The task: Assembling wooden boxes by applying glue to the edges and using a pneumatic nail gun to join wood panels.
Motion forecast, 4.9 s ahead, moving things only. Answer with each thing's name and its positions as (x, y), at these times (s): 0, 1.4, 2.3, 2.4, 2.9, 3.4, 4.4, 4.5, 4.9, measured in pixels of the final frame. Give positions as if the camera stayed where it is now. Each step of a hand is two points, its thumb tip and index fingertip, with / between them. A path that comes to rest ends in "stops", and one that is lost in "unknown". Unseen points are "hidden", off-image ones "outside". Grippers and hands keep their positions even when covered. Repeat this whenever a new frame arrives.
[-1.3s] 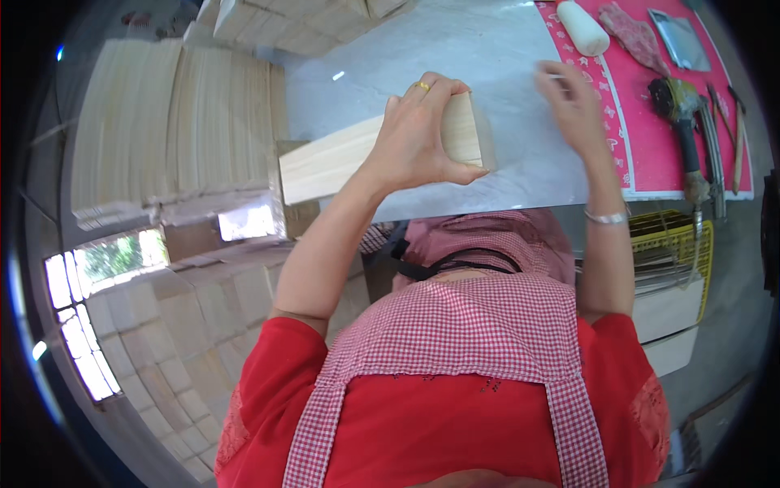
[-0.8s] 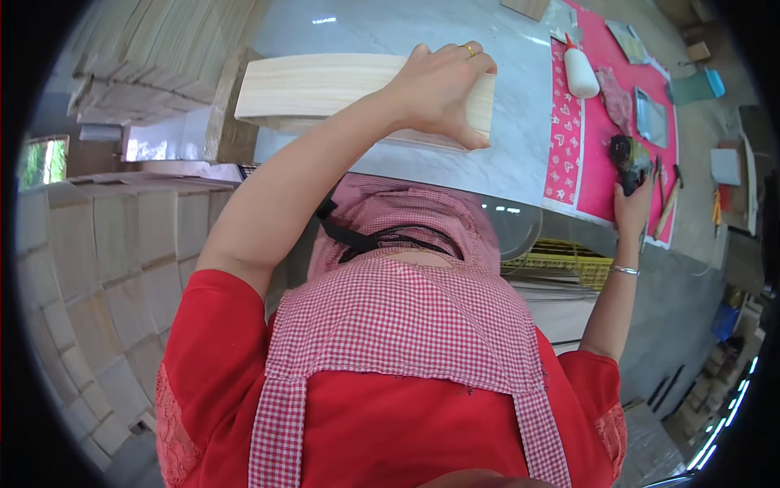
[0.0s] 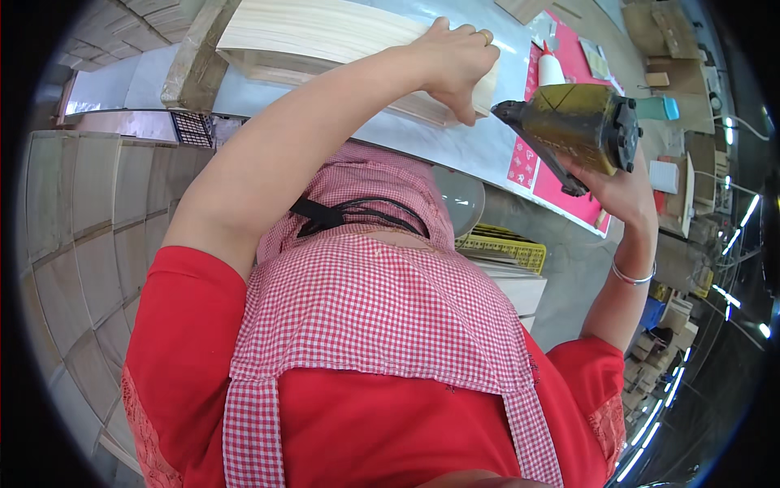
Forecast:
rectangular wooden box frame: (360, 51) (358, 53) (365, 56) (365, 56) (474, 89) (450, 79) (462, 83) stops
pneumatic nail gun: (575, 132) (574, 78) (601, 111) (602, 129) (620, 150) (613, 116) (602, 115) (600, 107) (553, 38)
left hand: (461, 116)/(485, 60) (464, 120)/(472, 64) (419, 165)/(426, 130) (378, 133)/(373, 100) (468, 145)/(472, 108) (402, 100)/(399, 31) (432, 107)/(435, 32) stops
right hand: (562, 155)/(575, 127) (563, 105)/(571, 83) (581, 131)/(589, 107) (588, 149)/(596, 126) (606, 182)/(617, 163) (602, 141)/(612, 133) (587, 142)/(597, 126) (586, 129)/(596, 118) (561, 87)/(567, 52)

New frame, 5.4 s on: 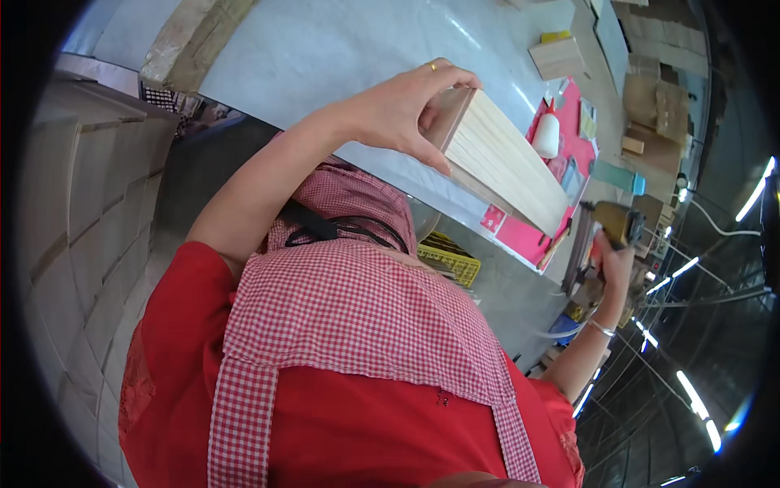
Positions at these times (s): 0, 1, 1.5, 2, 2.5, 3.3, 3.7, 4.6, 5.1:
rectangular wooden box frame: (502, 161) (496, 159) (496, 159) (496, 159) (495, 159) (491, 157) (493, 160) (475, 164) (471, 165)
pneumatic nail gun: (607, 234) (588, 242) (587, 241) (587, 242) (615, 180) (582, 125) (581, 120) (561, 172) (559, 167)
left hand: (438, 170)/(478, 86) (437, 170)/(477, 88) (436, 171)/(476, 89) (438, 168)/(478, 90) (437, 168)/(477, 89) (438, 171)/(477, 92) (436, 169)/(476, 90) (439, 122)/(457, 78) (437, 120)/(453, 78)
right hand: (601, 230)/(603, 237) (574, 243)/(578, 247) (573, 245)/(578, 248) (574, 245)/(579, 248) (597, 197)/(602, 198) (564, 153)/(573, 138) (558, 149)/(569, 136) (535, 210)/(549, 179) (540, 206)/(556, 176)

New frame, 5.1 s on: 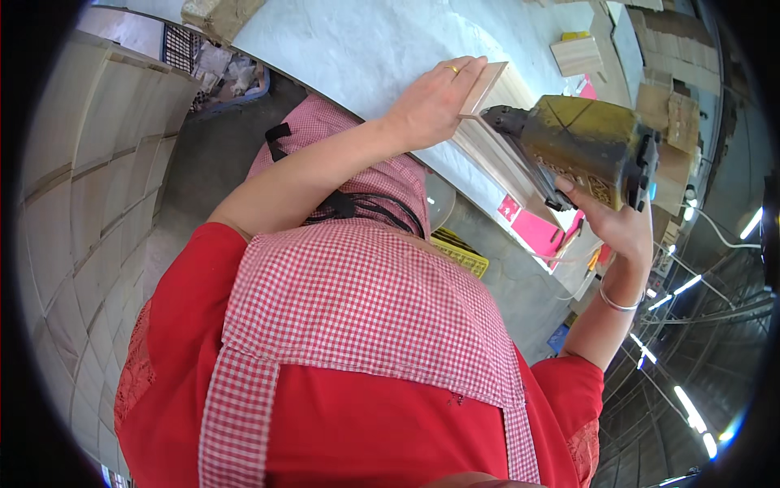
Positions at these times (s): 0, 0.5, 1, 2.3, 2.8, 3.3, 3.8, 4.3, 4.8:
rectangular wooden box frame: (497, 144) (471, 103) (463, 80) (469, 63) (461, 67) (493, 48) outside outside outside
pneumatic nail gun: (583, 149) (595, 213) (555, 205) (565, 216) stops
small wooden-handled hammer: hidden hidden (571, 245) (571, 245) (571, 245) (560, 235) (603, 224) (483, 58) (456, 43)
left hand: (464, 101)/(482, 61) (402, 25)/(392, 18) (406, 6)/outside outside outside (503, 13)/outside outside outside outside
right hand: (565, 185)/(579, 158) (576, 222)/(594, 215) (542, 204)/(562, 204) (537, 110)/(533, 106) (565, 150)/(564, 145) (539, 253)/(548, 251) (572, 228)/(568, 224) (440, 106)/(468, 73) (425, 91)/(444, 58)

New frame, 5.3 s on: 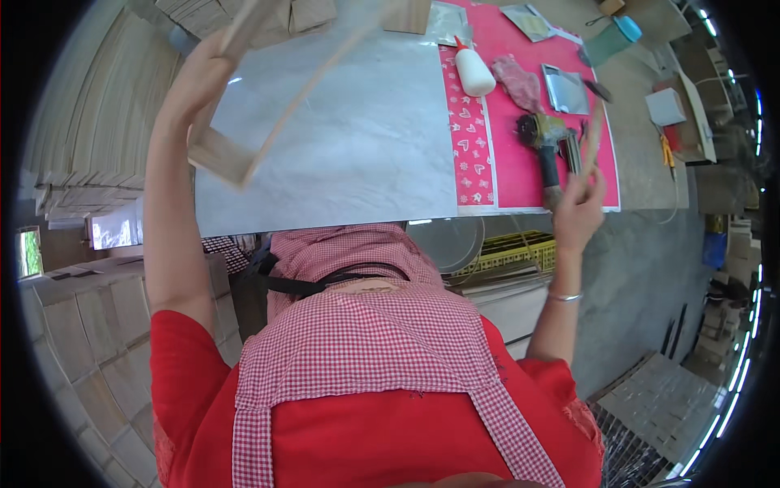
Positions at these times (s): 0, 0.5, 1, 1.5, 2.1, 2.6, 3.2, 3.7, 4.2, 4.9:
rectangular wooden box frame: (278, 67) (343, 124) (329, 131) (326, 138) (332, 119) (323, 125) stops
small wooden-handled hammer: (594, 132) (616, 170) (609, 177) stops
white glue bottle with red nozzle: (473, 70) (473, 70) (476, 65) (536, 52) (576, 92) (361, 83) (234, 173) (226, 145) (229, 109) (334, 78)
left hand: (233, 62)/(239, 44) (324, 101)/(327, 85) (341, 208)/(343, 186) (317, 142)/(302, 131) (307, 66)/(297, 67) (349, 165)/(360, 137) (361, 194)/(364, 169) (361, 194)/(363, 166) (356, 192)/(357, 165) (350, 189)/(352, 168)
right hand: (575, 178)/(586, 170) (610, 166)/(621, 163) (467, 70)/(495, 60) (540, 47)/(563, 61) (617, 97)/(603, 96) (449, 70)/(452, 54) (283, 159)/(291, 109) (274, 131)/(283, 85) (268, 98)/(285, 58) (373, 75)/(398, 40)

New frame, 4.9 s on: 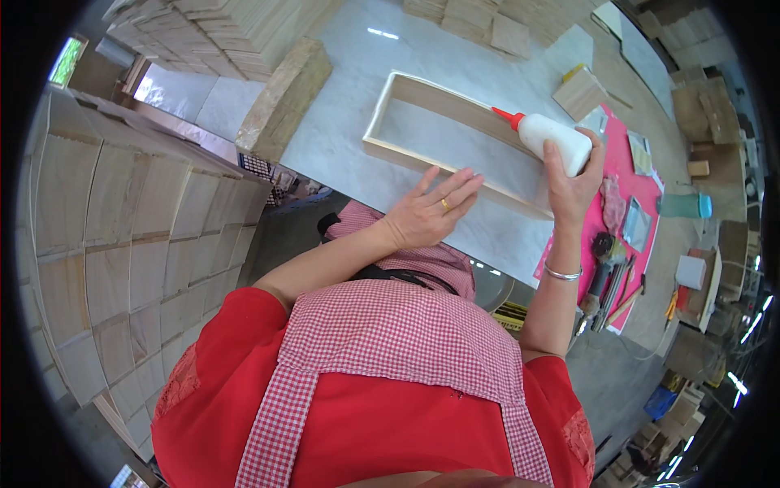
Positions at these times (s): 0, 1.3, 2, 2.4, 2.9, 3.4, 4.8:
white glue bottle with red nozzle: (552, 142) (606, 228) (493, 173) (454, 151) (541, 202) (592, 249) (592, 176)
left hand: (455, 211)/(469, 195) (447, 210)/(464, 190) (461, 217)/(471, 198) (460, 220)/(473, 199) (456, 223)/(472, 210) (451, 224)/(467, 210) (476, 183)/(499, 164)
right hand: (547, 142)/(578, 130) (604, 227)/(627, 223) (499, 180)/(530, 162) (448, 154)/(482, 130) (540, 203)/(568, 190) (595, 245)/(614, 239) (557, 228)/(572, 221)

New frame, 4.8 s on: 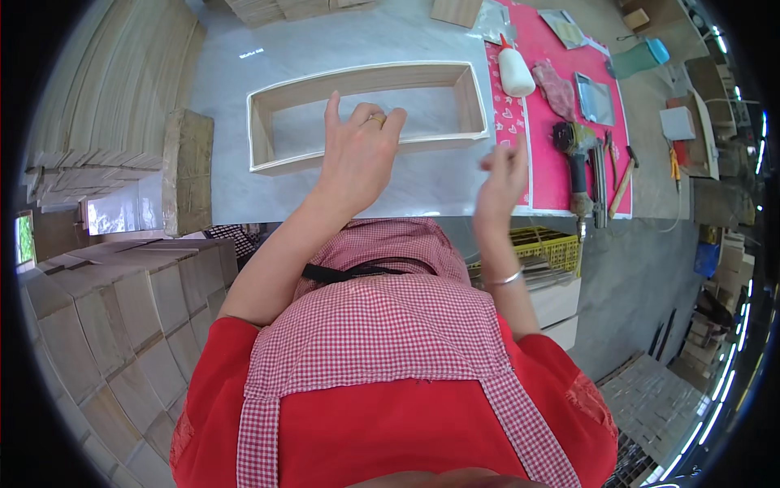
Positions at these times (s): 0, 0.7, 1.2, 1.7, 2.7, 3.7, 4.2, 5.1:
thin rectangular plywood panel: (558, 334) (558, 334) (558, 334) (558, 334) (536, 346) (370, 93) (306, 124) (345, 119)
left hand: (387, 145)/(398, 114) (394, 143)/(404, 114) (374, 153)/(391, 123) (343, 149)/(351, 97) (308, 165)/(293, 119) (244, 199)/(223, 188) (258, 176)/(243, 165) (244, 178)/(234, 168)
right hand: (501, 144)/(518, 129) (490, 158)/(483, 124) (548, 84)/(548, 80) (579, 109)/(591, 113) (514, 333)/(525, 356) (490, 154)/(486, 55) (424, 131)/(369, 52) (401, 143)/(366, 71)

